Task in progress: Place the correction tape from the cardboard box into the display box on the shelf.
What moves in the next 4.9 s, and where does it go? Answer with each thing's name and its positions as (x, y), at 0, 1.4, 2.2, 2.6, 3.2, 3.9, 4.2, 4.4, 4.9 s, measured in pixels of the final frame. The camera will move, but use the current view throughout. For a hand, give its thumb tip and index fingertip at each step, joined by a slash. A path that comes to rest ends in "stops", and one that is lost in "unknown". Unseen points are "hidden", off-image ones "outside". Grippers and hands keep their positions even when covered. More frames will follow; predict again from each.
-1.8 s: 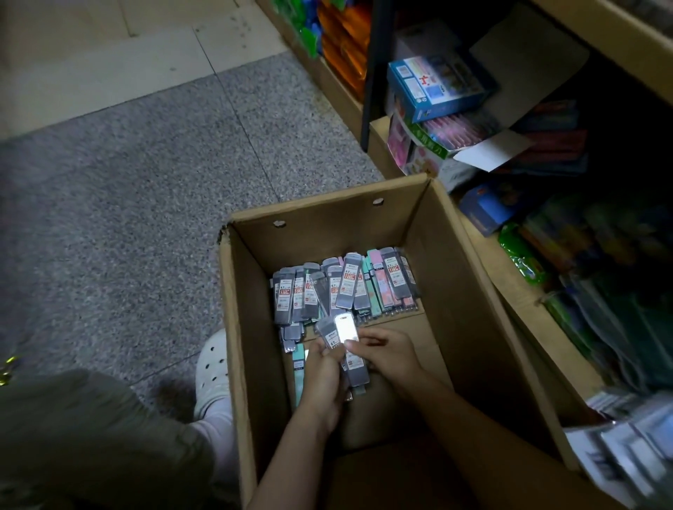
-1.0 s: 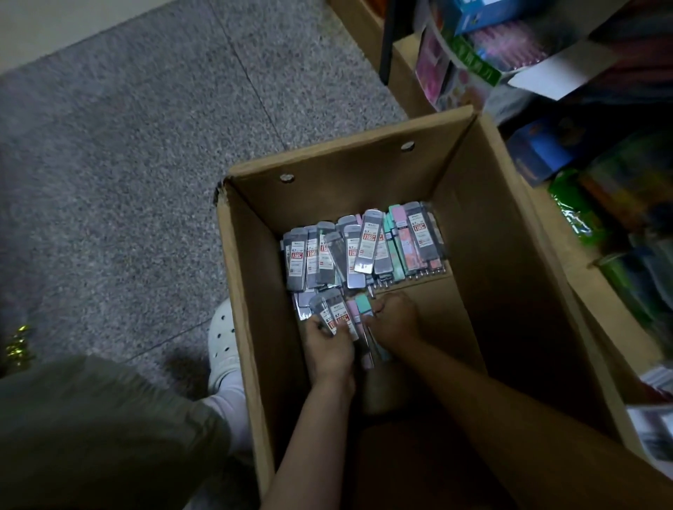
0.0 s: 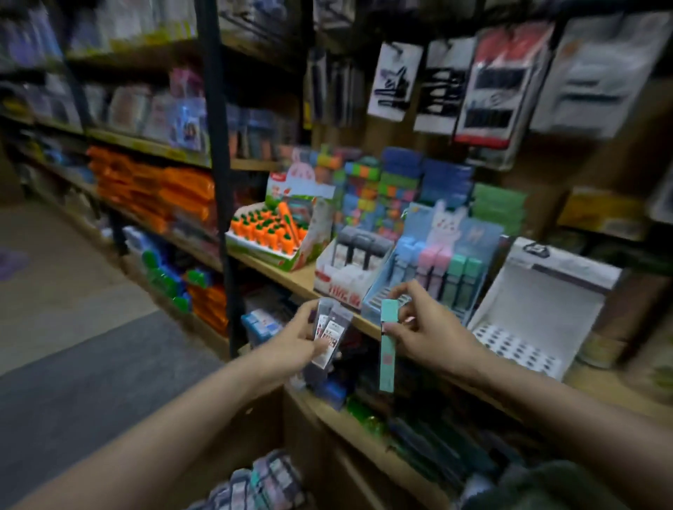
bunch of grey labelled cases: (329, 332) (359, 292) (362, 280) (349, 266) (340, 244) (338, 254) (338, 254) (338, 254) hidden
mint green slim case: (388, 345) (460, 280) hidden hidden (436, 283) (436, 283) hidden hidden hidden
left hand: (325, 341)/(330, 303) (361, 292)/(363, 261) (360, 277)/(367, 265) (342, 267)/(345, 258) (328, 269)/(320, 254) (315, 283)/(318, 262) (267, 416)/(271, 415) outside outside/(233, 495)
right hand: (381, 321)/(388, 301) (468, 270)/(478, 261) (385, 256)/(384, 237) (347, 242)/(350, 235) (338, 221)/(345, 214) (346, 242)/(346, 214) (299, 416)/(288, 399) (285, 501)/(282, 488) outside

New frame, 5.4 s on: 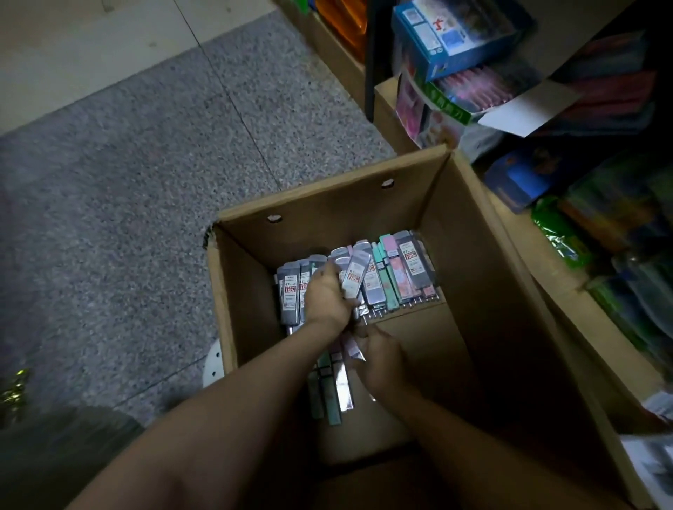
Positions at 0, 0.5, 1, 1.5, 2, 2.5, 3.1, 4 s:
grey labelled case: (354, 274) (376, 272) (657, 79) hidden outside outside outside hidden
pink slim case: (359, 363) (424, 328) hidden hidden hidden hidden hidden hidden
left hand: (354, 300)/(339, 271) (370, 307)/(365, 289) (647, 186)/outside unknown
right hand: (351, 356)/(356, 337) (417, 315)/(422, 277) unknown

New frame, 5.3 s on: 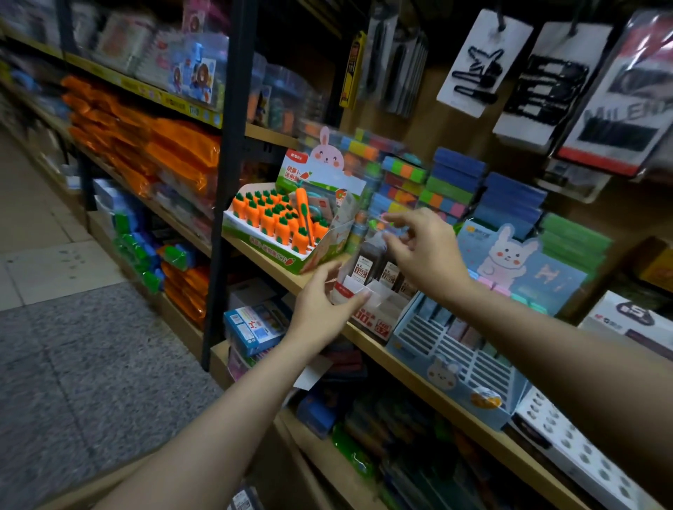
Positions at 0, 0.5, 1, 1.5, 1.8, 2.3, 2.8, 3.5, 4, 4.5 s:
grey labelled case: hidden hidden outside outside outside outside outside (333, 406) (416, 360) (395, 329)
pink slim case: hidden hidden hidden hidden outside outside outside (388, 424) (559, 321) (482, 316)
left hand: (370, 289)/(347, 262) (238, 465)/(240, 472) outside outside outside outside outside (346, 396)/(348, 350) (422, 344)/(418, 315) (400, 309)/(403, 296)
right hand: (386, 228)/(385, 214) (294, 490)/(284, 490) outside outside outside outside/(211, 505) outside (375, 410)/(394, 359) (554, 307)/(593, 285) (482, 306)/(495, 289)

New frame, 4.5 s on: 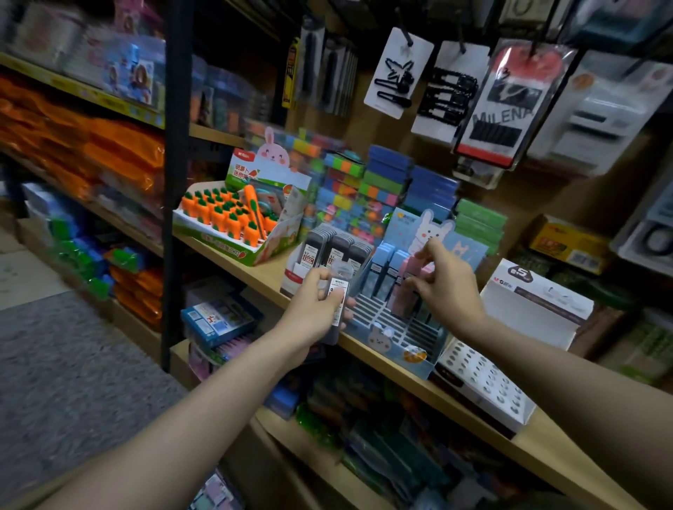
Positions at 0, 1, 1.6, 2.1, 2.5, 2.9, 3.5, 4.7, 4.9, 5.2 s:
grey labelled case: (335, 303) (339, 295) (346, 232) (330, 237) (337, 243) (332, 261) stops
pink slim case: hidden hidden hidden hidden hidden hidden hidden (214, 506) (215, 508) outside
left hand: (340, 286)/(342, 275) (339, 295)/(345, 281) (306, 254)/(287, 237) (311, 270)/(293, 256) (317, 266)/(296, 257) (317, 266)/(296, 257) (287, 316)/(286, 302) outside outside outside
right hand: (409, 279)/(416, 263) (370, 267)/(373, 252) (355, 209)/(368, 204) (338, 212)/(350, 209) (345, 221)/(357, 220) (335, 245)/(345, 244) (321, 300)/(318, 292) outside/(213, 509) outside outside/(214, 490)

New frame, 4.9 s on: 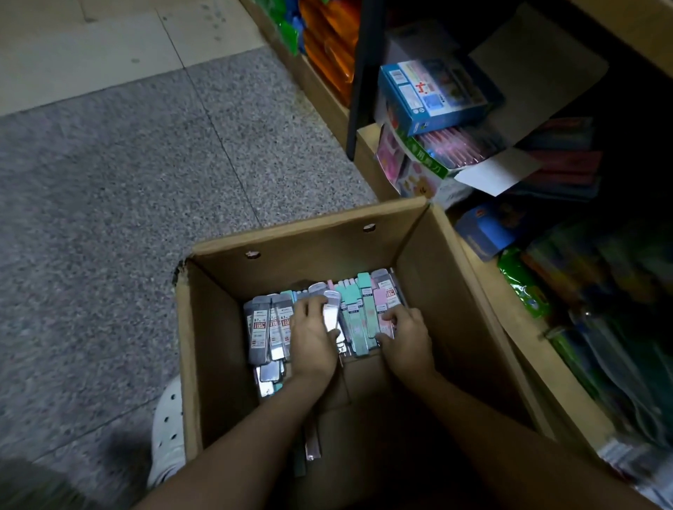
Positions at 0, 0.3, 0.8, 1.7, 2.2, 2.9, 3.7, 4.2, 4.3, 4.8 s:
grey labelled case: (330, 314) (327, 318) (405, 237) outside outside hidden outside outside stops
pink slim case: (384, 313) (381, 329) (463, 291) hidden hidden hidden hidden hidden hidden hidden
left hand: (331, 331)/(328, 302) (339, 331)/(321, 298) (408, 269)/(437, 191) outside outside unknown
right hand: (379, 333)/(384, 316) (378, 338)/(386, 299) (456, 316)/(471, 215) unknown

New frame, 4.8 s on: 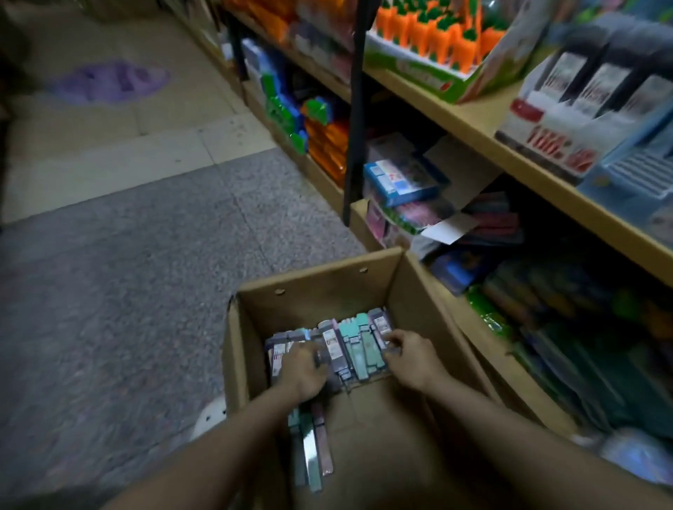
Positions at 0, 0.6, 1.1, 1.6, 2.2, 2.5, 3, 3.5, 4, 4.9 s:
grey labelled case: (333, 347) (334, 340) (328, 346) (380, 281) (635, 170) (668, 151) (606, 170) (608, 177) (612, 165) (621, 59)
mint green slim case: (369, 342) (369, 342) (366, 337) (417, 287) outside outside outside outside outside hidden
left hand: (323, 363)/(321, 353) (342, 340)/(322, 329) (333, 351)/(324, 351) (377, 291)/(380, 281) (654, 158)/outside outside (621, 157)/(645, 143) (622, 162)/(642, 150) (631, 148)/(651, 134) (571, 97)/(538, 78)
right hand: (383, 350)/(382, 337) (361, 337)/(372, 326) (363, 356)/(367, 344) (418, 298)/(430, 289) outside outside outside outside outside (661, 4)/outside

